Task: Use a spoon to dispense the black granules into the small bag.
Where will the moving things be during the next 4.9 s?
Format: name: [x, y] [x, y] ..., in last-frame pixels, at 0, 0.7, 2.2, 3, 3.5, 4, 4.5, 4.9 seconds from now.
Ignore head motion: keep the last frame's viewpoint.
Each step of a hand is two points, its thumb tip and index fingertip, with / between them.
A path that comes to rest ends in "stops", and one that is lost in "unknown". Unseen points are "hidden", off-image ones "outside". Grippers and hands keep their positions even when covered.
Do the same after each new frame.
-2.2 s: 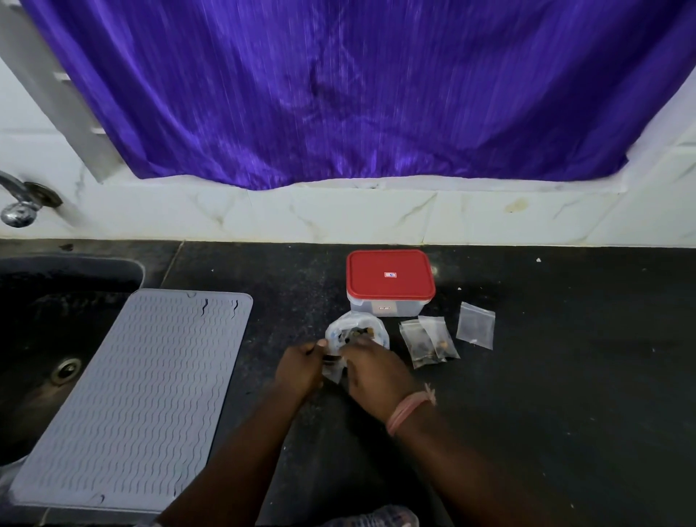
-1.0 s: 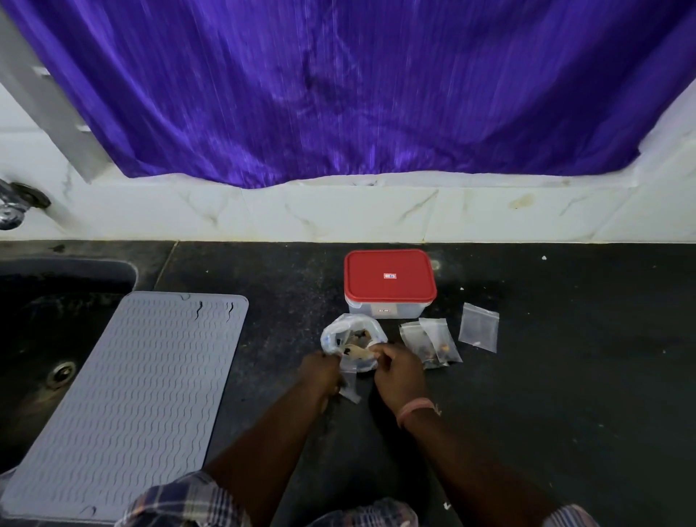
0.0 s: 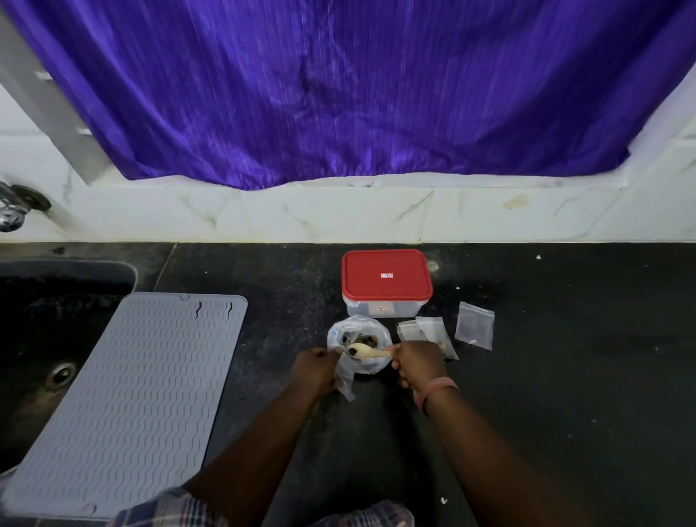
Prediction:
small wooden spoon: [369, 351] [357, 362] [376, 334] [380, 342] [379, 335] [378, 341] [380, 332] [371, 335]
small clear zip bag: [345, 379] [344, 378] [363, 365] [360, 365] [364, 370] [369, 365] [365, 358] [361, 358]
left hand: [337, 348]/[340, 360] [330, 361]/[337, 364] [352, 350]/[353, 362] [341, 345]/[338, 354] [347, 353]/[346, 369] [356, 352]/[356, 362] [351, 346]/[352, 360] [347, 348]/[350, 357]
right hand: [397, 354]/[387, 352] [372, 363]/[358, 357] [385, 339]/[380, 342] [404, 353]/[390, 346] [394, 339]/[387, 338] [392, 353]/[385, 349] [392, 336]/[389, 336] [384, 346]/[372, 340]

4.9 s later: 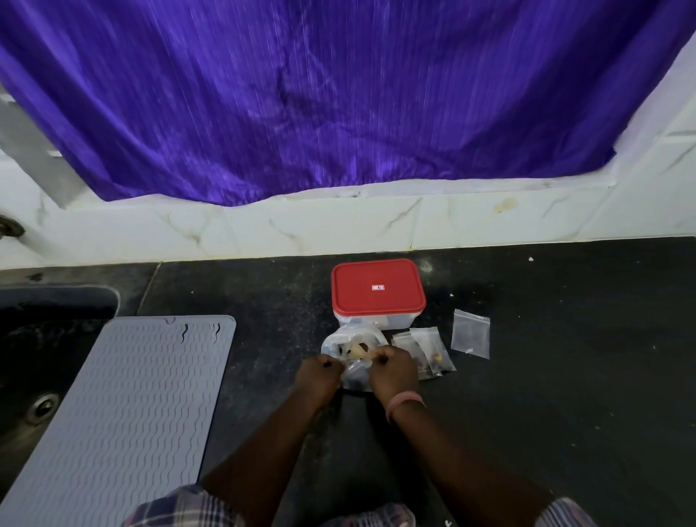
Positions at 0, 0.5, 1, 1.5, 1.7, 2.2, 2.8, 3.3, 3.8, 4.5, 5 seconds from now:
small wooden spoon: [364, 352] [374, 360] [364, 372] [370, 382] [372, 382] [371, 369] [361, 375] [347, 369] [353, 360] [362, 359] [362, 359]
small clear zip bag: [356, 376] [357, 385] [357, 392] [355, 387] [354, 388] [350, 389] [345, 390] [342, 386] [331, 391] [330, 316] [330, 324]
left hand: [341, 366]/[344, 375] [341, 372]/[342, 380] [343, 380]/[344, 388] [338, 381]/[338, 388] [338, 378]/[341, 385] [328, 376]/[333, 386] [329, 375]/[337, 385] [318, 383]/[329, 387] [315, 369]/[318, 385] [327, 305]/[331, 302] [330, 308]/[333, 315]
right hand: [378, 363]/[366, 357] [395, 371]/[382, 365] [383, 373]/[377, 377] [383, 380]/[383, 379] [389, 381]/[387, 394] [398, 378]/[380, 375] [382, 378]/[370, 375] [367, 396]/[355, 374] [360, 371]/[364, 356] [337, 305]/[332, 305] [343, 305]/[340, 311]

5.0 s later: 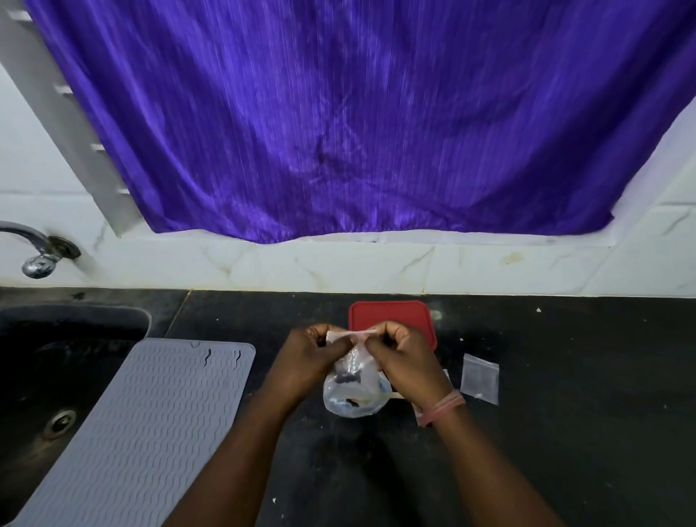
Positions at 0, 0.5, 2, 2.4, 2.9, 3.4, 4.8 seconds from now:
small clear zip bag: [352, 353] [363, 340] [450, 372] [449, 382] [461, 392] [476, 394] [473, 396]
small clear zip bag: [480, 379] [480, 379] [480, 379] [480, 379] [477, 374] [499, 374] [359, 359]
left hand: [353, 338]/[355, 345] [365, 328]/[366, 332] [443, 388]/[438, 378] [456, 402]/[438, 392] [464, 402]/[453, 389] [480, 417]/[474, 393] [375, 365]/[378, 372]
right hand: [365, 336]/[361, 342] [380, 328]/[374, 334] [455, 382]/[454, 378] [455, 396]/[457, 394] [477, 397]/[479, 385] [509, 395]/[502, 393] [375, 377]/[367, 373]

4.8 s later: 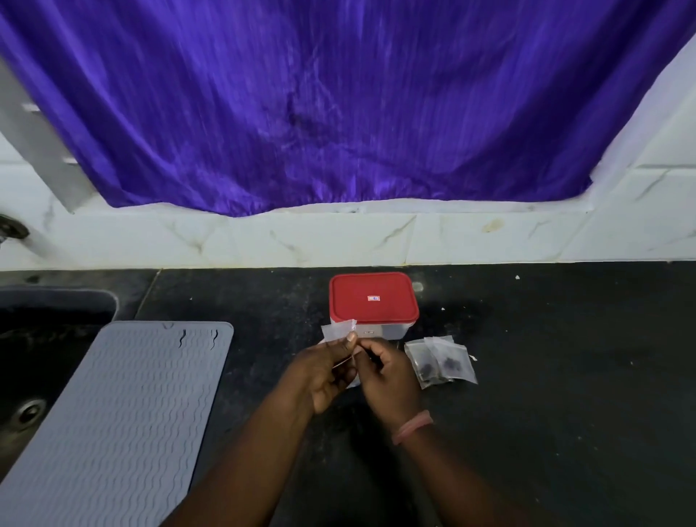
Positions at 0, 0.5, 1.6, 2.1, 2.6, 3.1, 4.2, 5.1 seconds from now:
small wooden spoon: hidden hidden hidden [354, 366] [338, 365] [329, 366] [349, 357] [357, 358]
small clear zip bag: [339, 332] [340, 359] [322, 380] [304, 413] [308, 406] [304, 399] hidden hidden
white plastic bag of black granules: [342, 357] [342, 357] [342, 357] [338, 359] [331, 360] [324, 362] [339, 362] [341, 368]
left hand: [356, 337]/[360, 344] [340, 359]/[339, 362] [303, 371]/[308, 370] [303, 353]/[297, 367] [317, 362]/[312, 369] [308, 350]/[313, 349] [336, 364]/[299, 376] [325, 374]/[315, 345]
right hand: [356, 349]/[348, 346] [354, 357]/[351, 371] [337, 376]/[335, 376] [371, 371]/[369, 373] [353, 379]/[344, 374] [343, 375]/[334, 368] [358, 371]/[354, 358] [365, 392]/[362, 375]

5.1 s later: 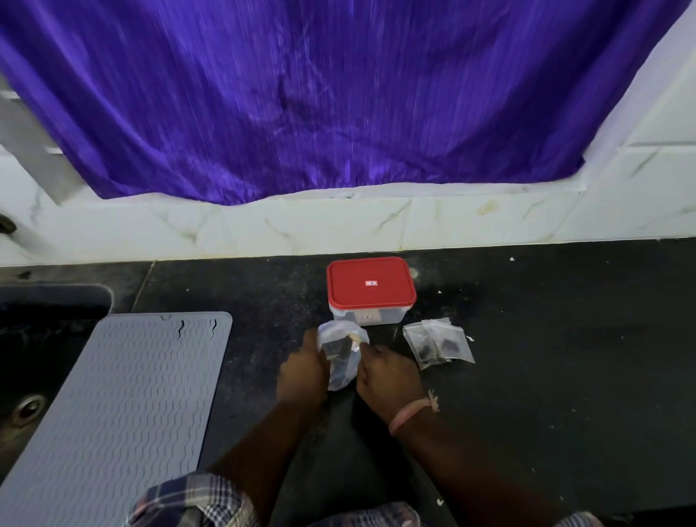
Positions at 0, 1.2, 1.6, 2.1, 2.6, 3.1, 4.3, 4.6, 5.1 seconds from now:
small wooden spoon: [357, 342] [357, 351] [353, 357] [353, 365] [357, 359] [356, 354] [364, 353] [355, 352] [363, 360]
small clear zip bag: hidden [318, 404] [316, 400] [315, 401] [314, 403] [305, 423] [308, 401] [297, 387] [307, 398]
white plastic bag of black granules: [341, 352] [351, 354] [351, 354] [351, 354] [352, 353] [349, 356] [354, 363] stops
left hand: [325, 359]/[315, 331] [331, 361]/[334, 359] [328, 358]/[333, 350] unknown
right hand: [365, 374]/[362, 358] [369, 362]/[364, 359] [373, 368]/[362, 368] [383, 369]/[379, 373] [386, 373]/[383, 374] [378, 360]/[368, 359] [383, 367]/[380, 373] [377, 366]/[374, 369] [384, 368]/[372, 365]

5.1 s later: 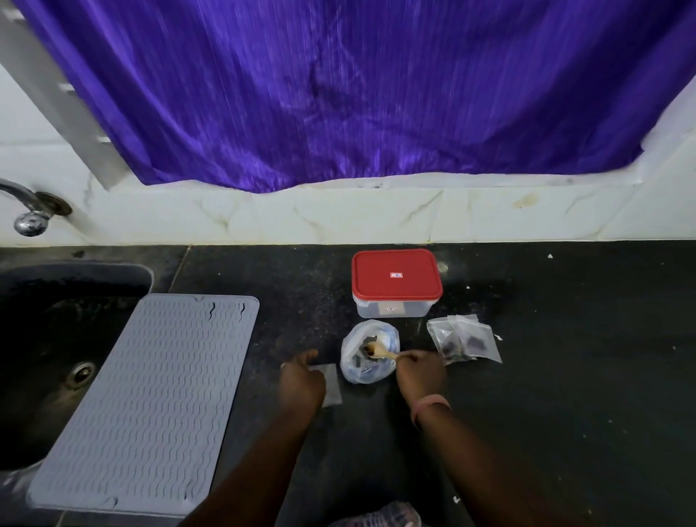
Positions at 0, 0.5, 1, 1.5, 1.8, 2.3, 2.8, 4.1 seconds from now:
small clear zip bag: [327, 385] [334, 390] [324, 354] [333, 362] [329, 346] [322, 357] [347, 375] [346, 375]
left hand: [310, 374]/[315, 353] [304, 377]/[309, 380] [308, 351]/[308, 350] [312, 352]/[319, 354] [310, 348]/[315, 344] [303, 350]/[304, 354] [332, 373]/[344, 358] [337, 369]/[337, 363]
right hand: [405, 361]/[393, 357] [411, 363]/[401, 359] [408, 366]/[398, 361] [417, 371]/[408, 368] [404, 361]/[399, 358] [400, 369]/[398, 373] [407, 373]/[395, 366] [401, 367]/[393, 361]

